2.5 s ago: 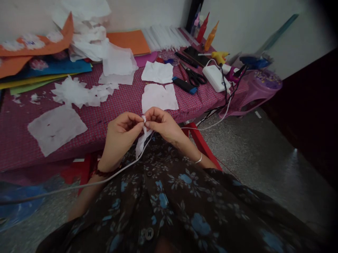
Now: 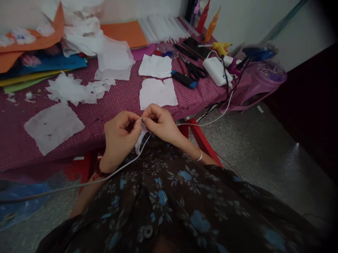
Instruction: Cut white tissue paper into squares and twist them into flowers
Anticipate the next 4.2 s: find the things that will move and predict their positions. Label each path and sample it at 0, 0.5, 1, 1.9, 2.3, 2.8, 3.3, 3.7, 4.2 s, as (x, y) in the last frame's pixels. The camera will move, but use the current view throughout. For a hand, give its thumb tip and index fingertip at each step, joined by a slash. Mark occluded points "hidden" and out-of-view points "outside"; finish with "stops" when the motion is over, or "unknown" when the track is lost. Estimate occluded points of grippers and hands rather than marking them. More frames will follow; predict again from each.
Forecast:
crumpled white tissue piece: (141, 135) (141, 130) (138, 120) (140, 116) (138, 117) (141, 129) (136, 133) stops
left hand: (141, 121)/(141, 124) (142, 120)/(142, 119) (138, 121)/(142, 122) (141, 120)/(144, 121) (140, 118)/(137, 115) (142, 116)/(137, 118) (137, 114)/(134, 120) (138, 115)/(131, 120) (140, 116)/(133, 118)
right hand: (140, 119)/(145, 121) (141, 117)/(144, 118) (141, 118)/(143, 117) (142, 116)/(141, 115) (140, 118)/(139, 117) (141, 122)/(139, 122) (135, 124)/(139, 125) stops

